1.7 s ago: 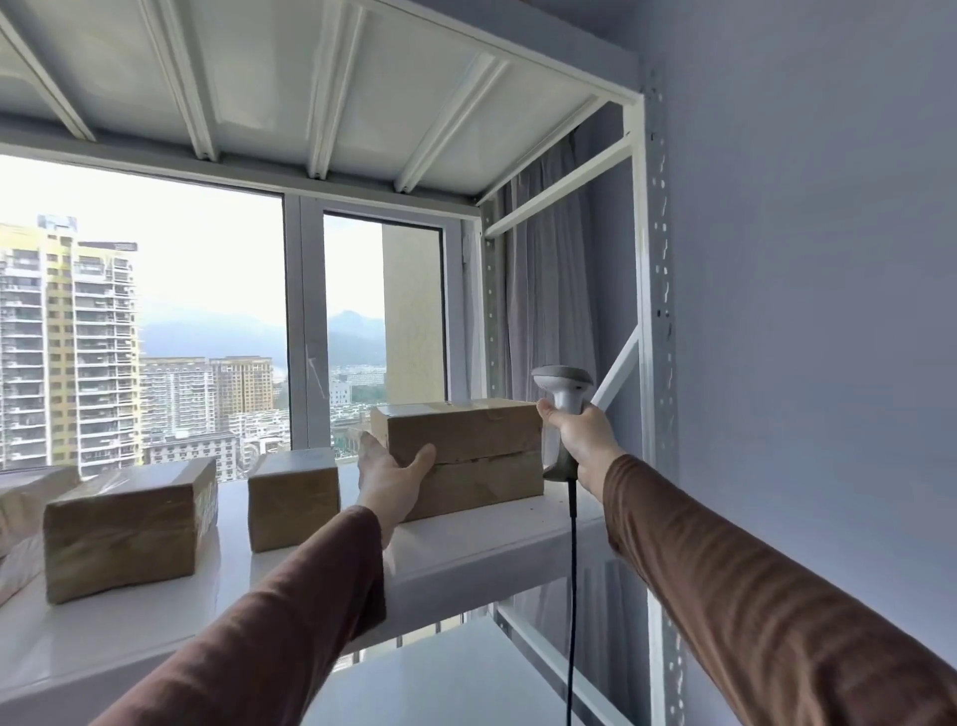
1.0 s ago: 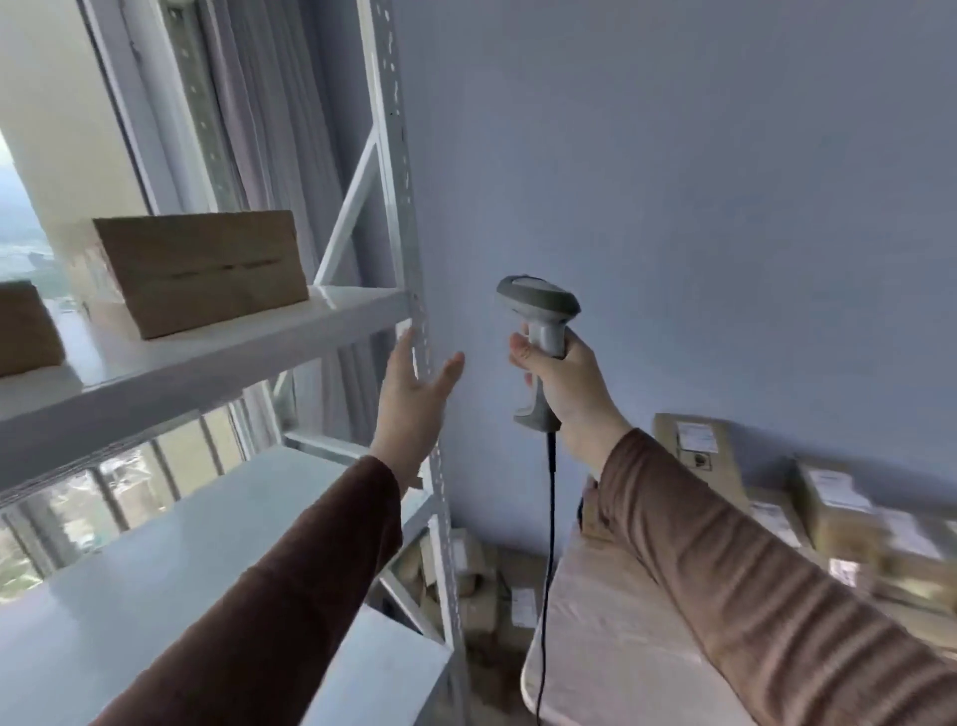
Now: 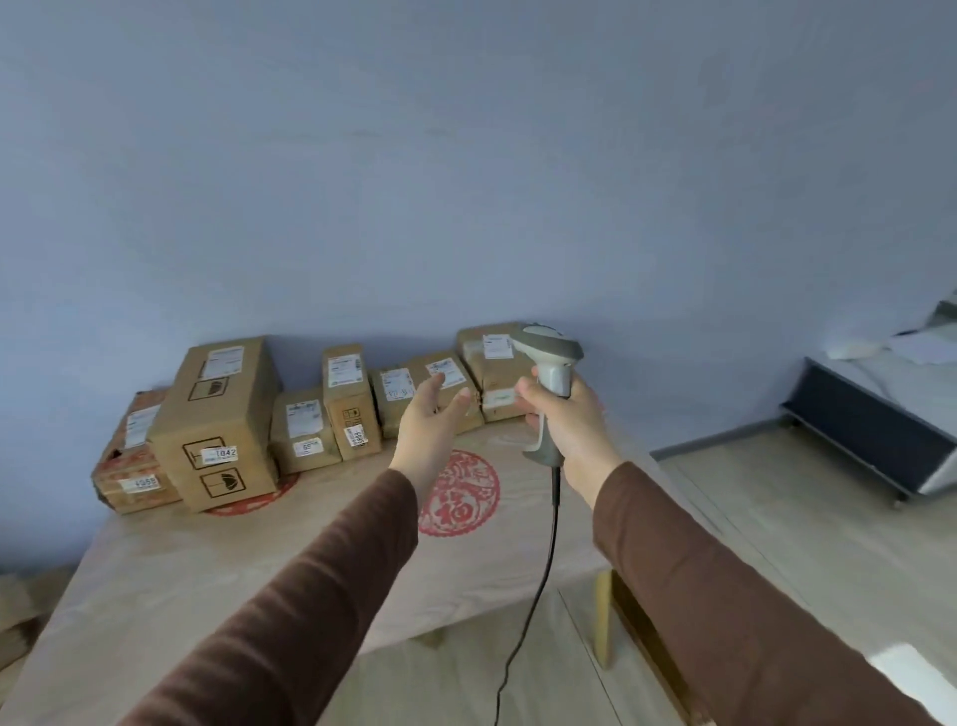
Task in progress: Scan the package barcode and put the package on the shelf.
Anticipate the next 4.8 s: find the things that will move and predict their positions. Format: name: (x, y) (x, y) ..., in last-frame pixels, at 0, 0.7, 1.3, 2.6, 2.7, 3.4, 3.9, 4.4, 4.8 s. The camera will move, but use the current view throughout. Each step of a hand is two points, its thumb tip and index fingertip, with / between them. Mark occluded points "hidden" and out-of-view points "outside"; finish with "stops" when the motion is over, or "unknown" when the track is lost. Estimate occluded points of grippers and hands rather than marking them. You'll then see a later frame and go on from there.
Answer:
gray corded barcode scanner: (552, 377) (602, 335) (562, 339) (691, 299) (707, 294) (714, 222) (682, 207) (691, 207) (651, 221)
wide cardboard box with green-printed tape: (496, 367) (496, 367) (506, 360) (583, 270) (593, 263) (538, 203) (553, 201) (565, 201) (503, 210)
left hand: (468, 387)/(439, 369) (519, 363)/(501, 360) (487, 358)/(467, 357) (566, 297)/(558, 312) (570, 295)/(581, 311) (568, 274)/(529, 248) (575, 278)/(515, 242) (585, 276)/(523, 241) (539, 283)/(483, 254)
right hand: (520, 381)/(529, 370) (575, 334)/(584, 339) (548, 346)/(552, 342) (662, 303)/(669, 290) (677, 299)/(684, 284) (689, 226)/(684, 228) (657, 212)/(658, 217) (664, 213)/(666, 216) (628, 225)/(623, 224)

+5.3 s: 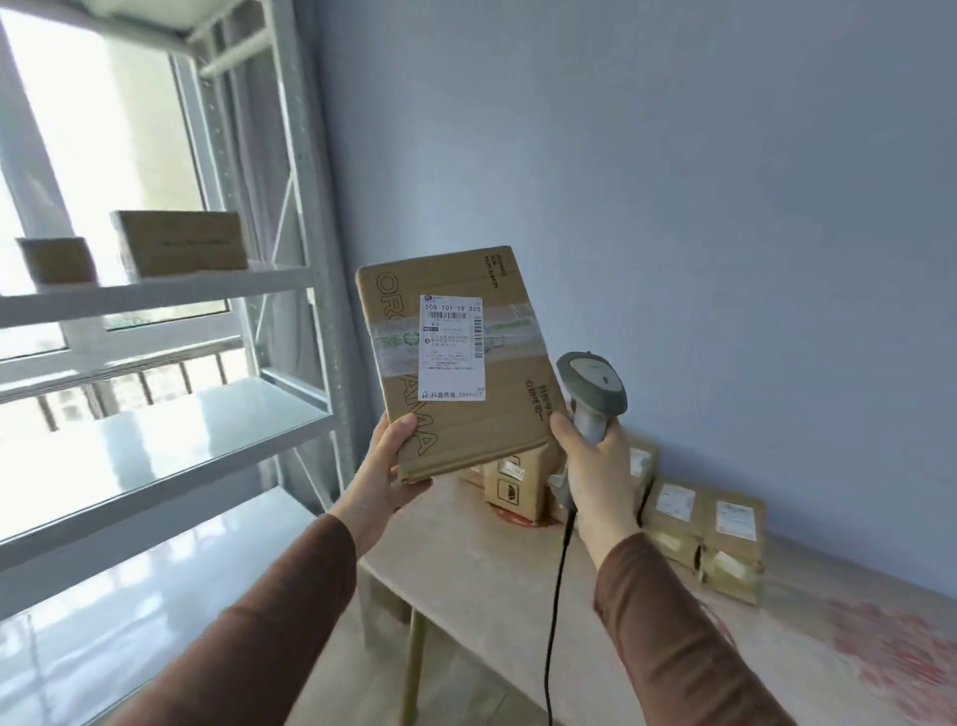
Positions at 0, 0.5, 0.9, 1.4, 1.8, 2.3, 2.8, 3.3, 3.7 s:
gray corded barcode scanner: (591, 418) (208, 460) (45, 481) outside outside outside outside outside outside
wide cardboard box with green-printed tape: (458, 361) (84, 445) outside outside outside outside outside outside outside
left hand: (414, 419)/(424, 415) (14, 478)/(71, 486) outside outside outside outside outside outside outside
right hand: (552, 412)/(566, 400) (162, 459)/(185, 453) outside/(9, 486) outside outside outside outside outside outside

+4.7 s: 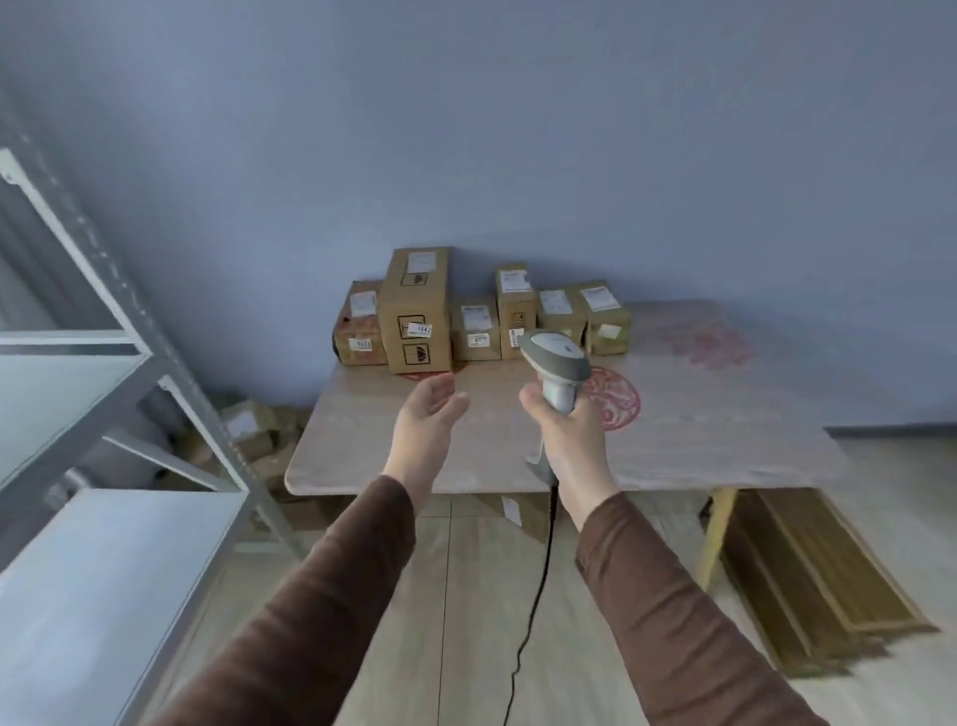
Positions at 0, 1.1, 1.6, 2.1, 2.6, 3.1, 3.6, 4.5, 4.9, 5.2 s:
gray corded barcode scanner: (558, 389) (662, 279) (646, 297) (649, 310) (673, 302) (690, 284) (692, 219) (689, 221) (697, 219) (700, 212)
narrow cardboard box with scribbled label: (603, 316) (603, 316) (603, 316) (608, 313) (631, 293) (627, 261) (609, 228) (619, 223) (620, 220) (609, 210)
left hand: (465, 395)/(457, 376) (603, 303)/(588, 302) (606, 306)/(584, 305) (610, 311)/(602, 328) (633, 291)/(617, 300) (639, 276)/(610, 271) (632, 251)/(582, 233) (631, 255)/(593, 227) (635, 250)/(592, 228) (621, 240)/(574, 220)
right hand: (525, 387)/(531, 387) (644, 279)/(648, 277) (630, 300)/(634, 300) (632, 313)/(636, 312) (655, 304)/(656, 302) (666, 287)/(669, 282) (671, 221)/(676, 224) (667, 219)/(670, 223) (672, 216)/(677, 223) (671, 215)/(677, 217)

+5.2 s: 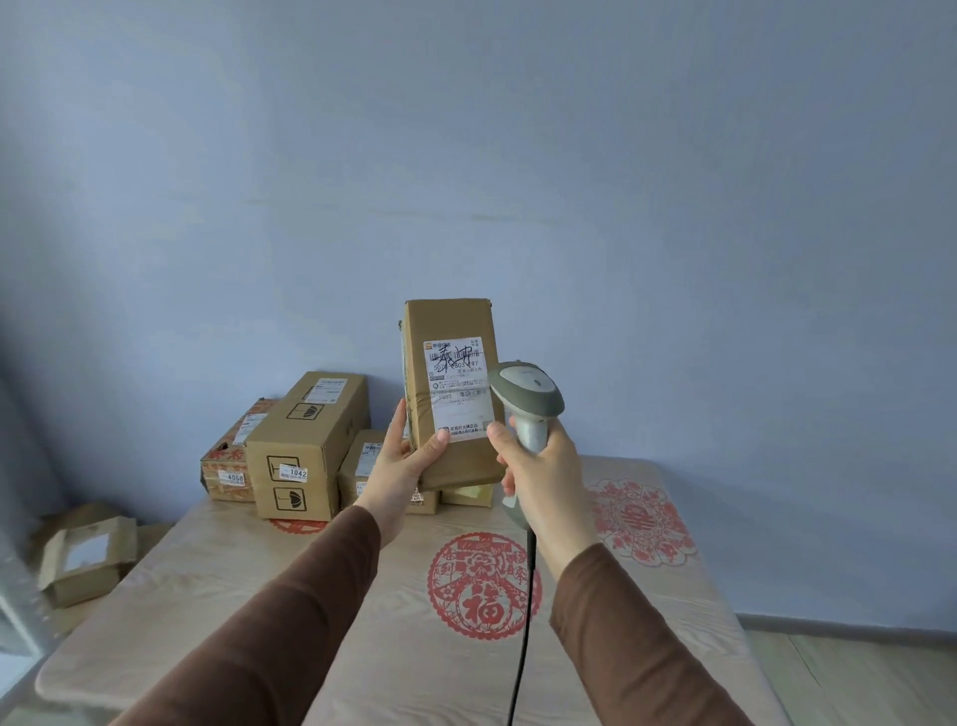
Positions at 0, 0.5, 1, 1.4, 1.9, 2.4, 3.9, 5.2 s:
gray corded barcode scanner: (529, 422) (390, 445) outside outside hidden hidden hidden (462, 511)
narrow cardboard box with scribbled label: (453, 392) (272, 426) outside hidden hidden hidden hidden hidden
left hand: (451, 434)/(417, 395) (266, 469)/(237, 436) outside unknown
right hand: (493, 421)/(505, 423) (347, 459)/(363, 447) outside unknown

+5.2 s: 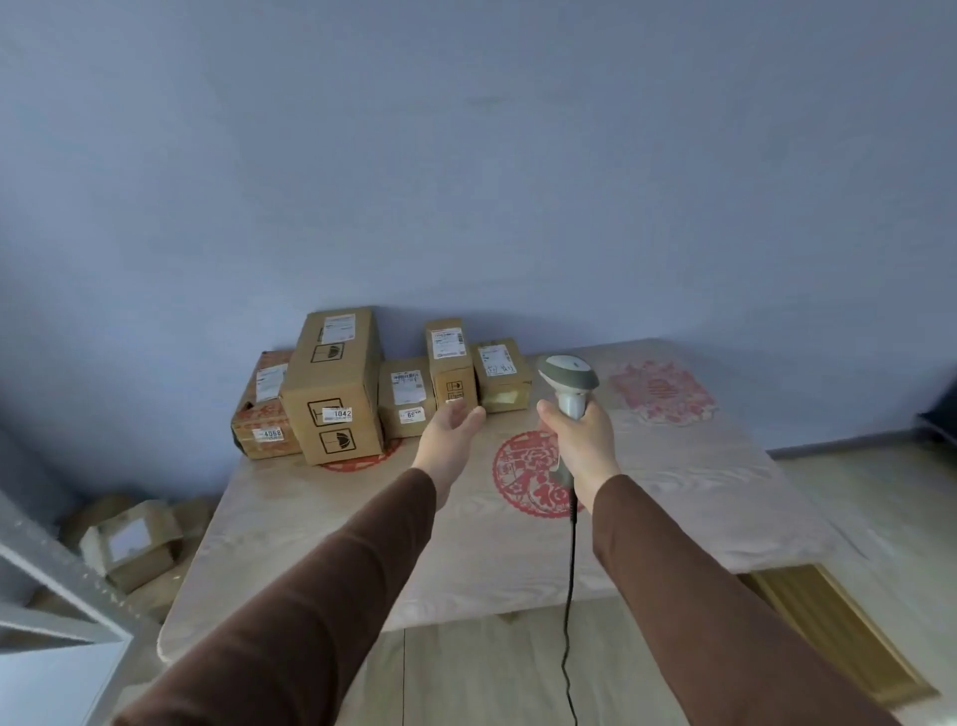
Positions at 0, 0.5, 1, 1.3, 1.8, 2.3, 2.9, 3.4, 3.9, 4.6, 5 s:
gray corded barcode scanner: (570, 400) (558, 349) (551, 350) (545, 359) (550, 360) (590, 348) (623, 337) (608, 305) (611, 307) (581, 302) (427, 353)
small flat cardboard box with handwriting: (501, 373) (501, 373) (501, 373) (501, 373) (507, 363) (532, 332) (534, 301) (544, 290) (548, 290) (482, 287) (311, 345)
left hand: (480, 406)/(464, 398) (502, 362)/(487, 357) (503, 357)/(479, 357) (499, 364)/(473, 367) (498, 371)/(491, 375) (518, 350)/(507, 351) (526, 334)/(504, 330) (546, 328)/(506, 314) (549, 326)/(508, 312) (480, 319)/(436, 325) (313, 385)/(270, 399)
right hand: (539, 404)/(548, 396) (536, 351)/(542, 347) (536, 354)/(541, 351) (533, 362)/(537, 362) (536, 367)/(540, 366) (567, 352)/(576, 342) (593, 342)/(599, 328) (578, 305)/(589, 299) (580, 305)/(590, 295) (541, 312)/(554, 308) (387, 371)/(397, 357)

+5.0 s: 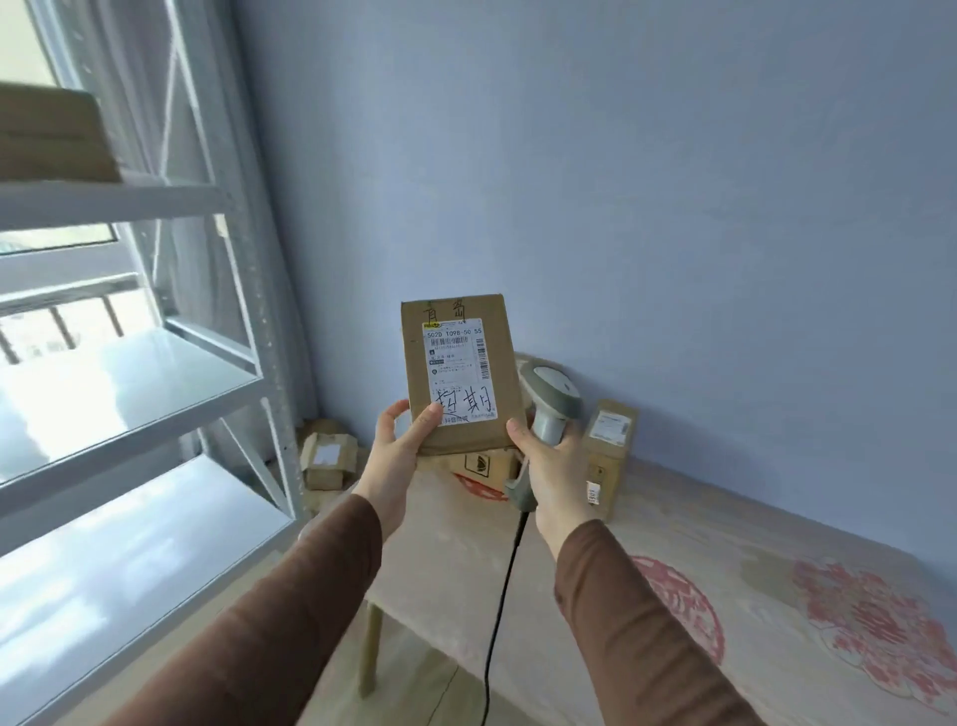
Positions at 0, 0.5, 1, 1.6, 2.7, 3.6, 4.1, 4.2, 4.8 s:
gray corded barcode scanner: (547, 421) (185, 431) outside outside outside (370, 477) (628, 487) (643, 476) (640, 453)
small flat cardboard box with handwriting: (461, 374) (36, 417) outside outside outside hidden hidden hidden hidden
left hand: (445, 403)/(421, 400) outside/(16, 454) outside outside outside (307, 453)/(319, 437) (541, 457)/(535, 450) (559, 451)/(550, 444) (584, 428)/(572, 428)
right hand: (507, 420)/(522, 413) (127, 445)/(158, 434) outside outside outside (346, 472)/(350, 472) (598, 478)/(608, 479) (612, 468)/(622, 471) (618, 446)/(628, 451)

